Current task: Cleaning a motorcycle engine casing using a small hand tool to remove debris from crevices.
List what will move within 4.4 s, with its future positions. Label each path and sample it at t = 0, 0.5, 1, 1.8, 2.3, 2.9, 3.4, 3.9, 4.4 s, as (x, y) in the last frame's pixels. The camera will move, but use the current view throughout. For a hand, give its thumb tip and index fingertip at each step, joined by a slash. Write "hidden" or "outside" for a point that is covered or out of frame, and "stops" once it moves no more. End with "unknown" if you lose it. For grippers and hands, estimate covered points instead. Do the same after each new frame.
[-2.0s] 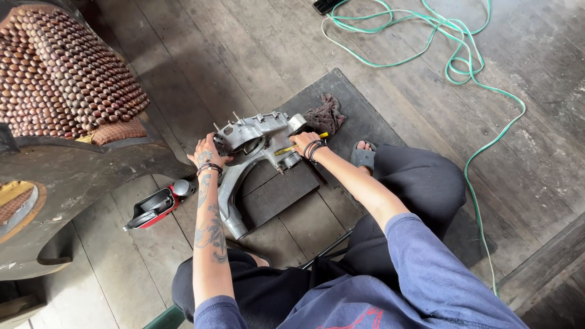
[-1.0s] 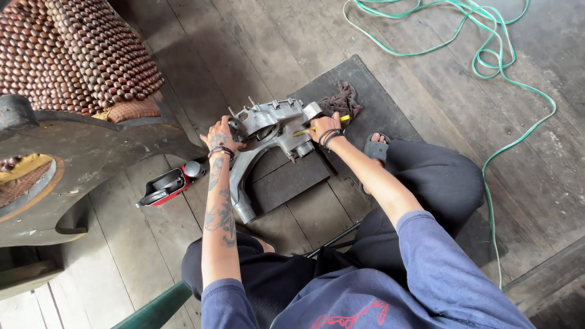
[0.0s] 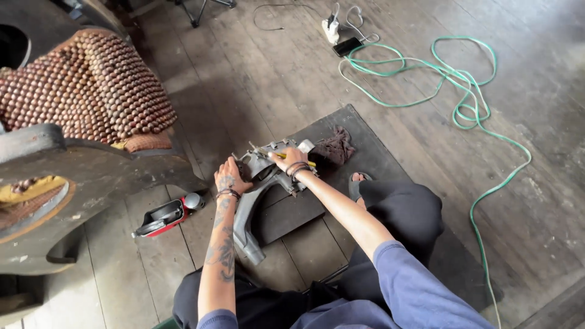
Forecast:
silver engine casing: (267, 174) (266, 175) (270, 174) (271, 176) (275, 173) (277, 174) (276, 177) (271, 184) (258, 149)
yellow-handled wire brush: (289, 158) (291, 157) (319, 148) (281, 154) (303, 132) (286, 141) (285, 150) (283, 149) (265, 130)
left hand: (251, 186)/(234, 164) (249, 189)/(233, 169) (249, 188)/(234, 165) (255, 191)/(239, 163) (260, 189)/(242, 171) (266, 188)/(253, 165) (269, 190)/(257, 167) (258, 172)/(255, 173) (235, 149)/(241, 157)
right hand: (270, 154)/(279, 157) (274, 158)/(285, 160) (323, 150)/(321, 147) (288, 152)/(283, 149) (299, 140)/(304, 130) (283, 160)/(286, 141) (280, 167)/(291, 153) (273, 165)/(286, 159) (256, 140)/(272, 137)

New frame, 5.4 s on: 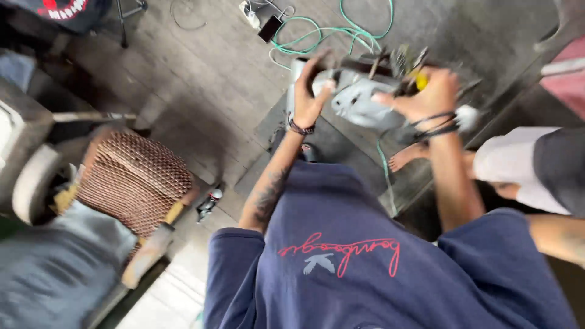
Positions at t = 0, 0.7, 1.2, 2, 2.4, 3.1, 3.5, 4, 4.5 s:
silver engine casing: (366, 96) (438, 122) (366, 57) (320, 113) (318, 140) (269, 105) (246, 116) (248, 122) (255, 108)
yellow-handled wire brush: (420, 79) (525, 167) (462, 57) (353, 123) (330, 131) (275, 102) (252, 105) (249, 109) (295, 130)
left hand: (334, 86)/(326, 53) (369, 88)/(364, 82) (279, 81)/(288, 69) (261, 80)/(279, 84) (269, 135)/(276, 132) (240, 220)/(244, 216) (269, 235)/(272, 231) (254, 226)/(254, 225) (231, 194)/(224, 190)
right hand: (380, 96)/(408, 87) (469, 174)/(489, 164) (428, 92)/(437, 69) (320, 144)/(343, 133) (309, 143)/(325, 136) (269, 114)/(279, 102) (253, 118)/(257, 103) (247, 121)/(249, 105) (289, 135)/(294, 130)

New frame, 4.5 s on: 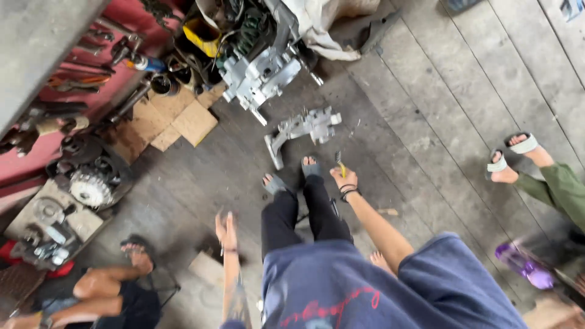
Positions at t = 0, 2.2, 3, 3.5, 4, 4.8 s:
silver engine casing: (304, 127) (336, 109) (379, 161) (408, 89) (411, 92) (412, 164)
yellow-handled wire brush: (342, 168) hidden hidden hidden outside (457, 137)
left hand: (235, 213)/(227, 207) (312, 110)/(298, 94) (379, 244)/(385, 245) (381, 111)/(385, 124) (397, 97)/(405, 50) (399, 176)/(389, 148)

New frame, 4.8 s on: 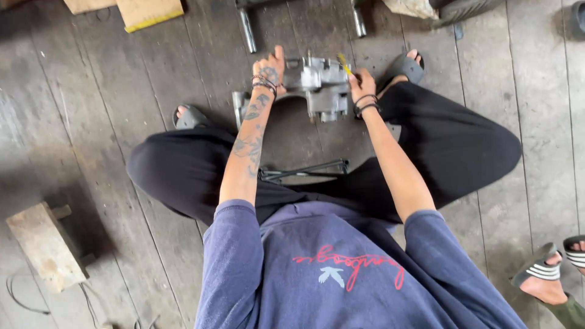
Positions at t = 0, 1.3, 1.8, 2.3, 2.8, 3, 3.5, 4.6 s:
silver engine casing: (306, 87) (286, 85) (274, 90) (269, 104) (264, 96) (274, 80) (249, 98) (270, 114)
yellow-handled wire brush: (348, 71) (306, 85) (319, 72) (295, 88) (298, 85) (307, 81) (287, 97) (319, 130)
left hand: (281, 87)/(280, 51) (283, 95)/(263, 64) (267, 100)/(242, 69) (264, 114)/(232, 92) (256, 111)/(235, 77) (260, 97)/(245, 58) (228, 92)/(209, 78) (249, 109)/(219, 89)
right hand: (355, 75)/(358, 73) (309, 80)/(309, 83) (316, 67)/(322, 68) (294, 85)/(298, 89) (297, 78)/(299, 87) (299, 72)/(306, 82) (275, 89)/(286, 93) (305, 128)/(308, 127)

